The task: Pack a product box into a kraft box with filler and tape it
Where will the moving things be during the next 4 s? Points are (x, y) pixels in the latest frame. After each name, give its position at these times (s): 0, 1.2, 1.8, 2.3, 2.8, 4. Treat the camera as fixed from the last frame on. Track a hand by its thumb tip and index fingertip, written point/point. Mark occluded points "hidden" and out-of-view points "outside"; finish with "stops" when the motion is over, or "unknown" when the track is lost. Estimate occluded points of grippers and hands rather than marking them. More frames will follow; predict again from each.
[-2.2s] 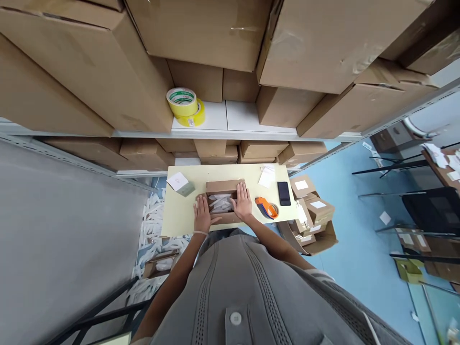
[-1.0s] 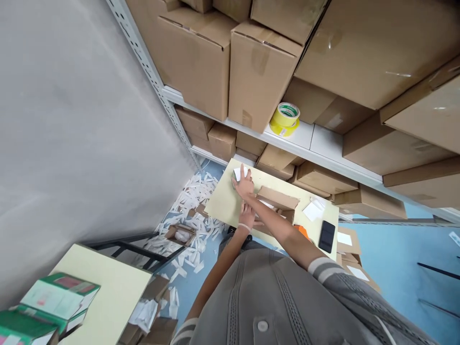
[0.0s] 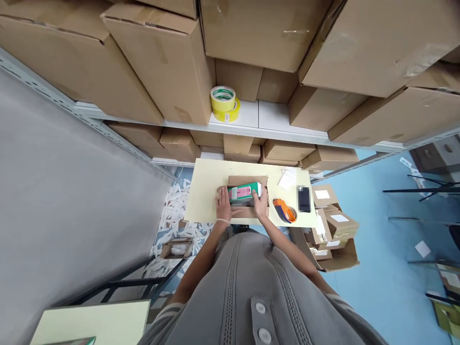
orange and blue tape dispenser: (285, 211) (289, 208) (304, 214) stops
left hand: (236, 203)/(227, 190) (235, 206)/(214, 190) (234, 203)/(215, 194) (224, 198)/(222, 194) (228, 200)/(226, 193) (235, 201)/(235, 189)
right hand: (257, 191)/(263, 184) (279, 208)/(276, 195) (257, 197)/(257, 172) (264, 185)/(260, 176) (259, 192)/(257, 177) (263, 201)/(260, 192)

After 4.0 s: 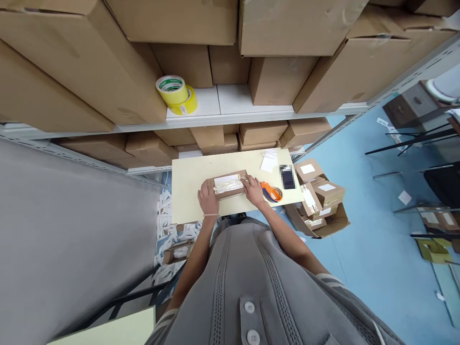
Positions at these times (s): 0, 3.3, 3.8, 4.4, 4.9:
orange and blue tape dispenser: (271, 192) (227, 185) (230, 183) (265, 176) (256, 175)
right hand: (245, 187)/(241, 179) (242, 167)/(249, 178) (241, 168)/(246, 177) (272, 163)/(277, 172) (258, 166)/(263, 171)

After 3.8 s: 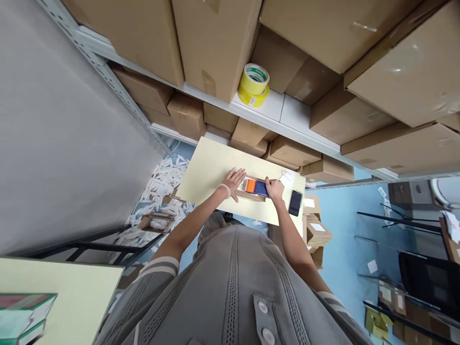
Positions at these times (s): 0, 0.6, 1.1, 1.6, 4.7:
orange and blue tape dispenser: (257, 188) (284, 196) (271, 191) (274, 197) (273, 204)
left hand: (238, 199)/(244, 175) (235, 193)/(244, 176) (235, 194)/(243, 175) (235, 194)/(243, 175) (226, 172)/(222, 179)
right hand: (266, 177)/(266, 188) (294, 187)/(293, 196) (278, 182)/(279, 189) (283, 190)/(282, 199) (266, 185)/(264, 192)

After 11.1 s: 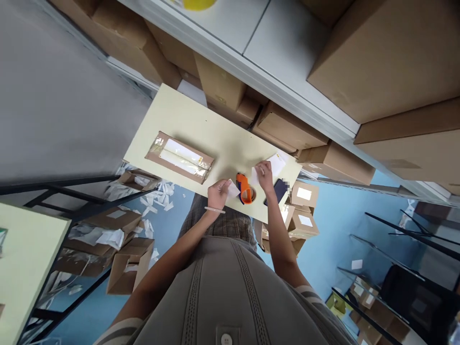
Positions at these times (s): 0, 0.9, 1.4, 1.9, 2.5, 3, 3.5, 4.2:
white shipping label: (255, 176) (246, 177) (244, 183) (247, 184) (245, 181) (237, 185) (243, 189) (271, 176)
left hand: (229, 182)/(230, 187) (97, 196)/(96, 199) (107, 197)/(106, 201) (9, 253)/(13, 254) outside (201, 210)/(201, 182) (228, 187)/(230, 178) (249, 179)/(248, 183)
right hand: (255, 166)/(253, 170) (251, 168)/(254, 168) (251, 172)/(253, 173) (254, 172)/(255, 172) (252, 171)/(253, 171) (240, 173)/(241, 175) (255, 172)/(253, 175) (268, 164)/(264, 168)

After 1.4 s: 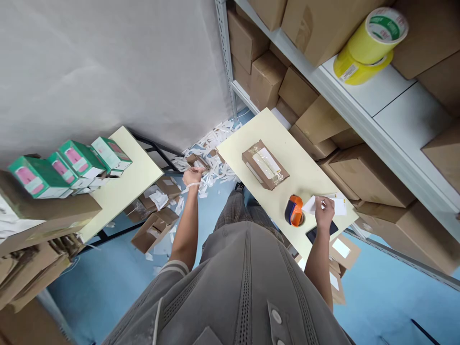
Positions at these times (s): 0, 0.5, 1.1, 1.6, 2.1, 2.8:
white shipping label: (310, 205) (312, 207) (311, 204) (310, 204) (312, 210) (340, 210)
left hand: (203, 169)/(201, 171) (226, 180)/(212, 181) (210, 199)/(200, 190) (289, 209)/(293, 188) (291, 202)/(294, 196) (314, 204)/(312, 207)
right hand: (318, 199)/(316, 201) (320, 200)/(318, 201) (318, 198)/(317, 199) (311, 196)/(309, 198) (322, 201)/(315, 203) (336, 199)/(327, 201)

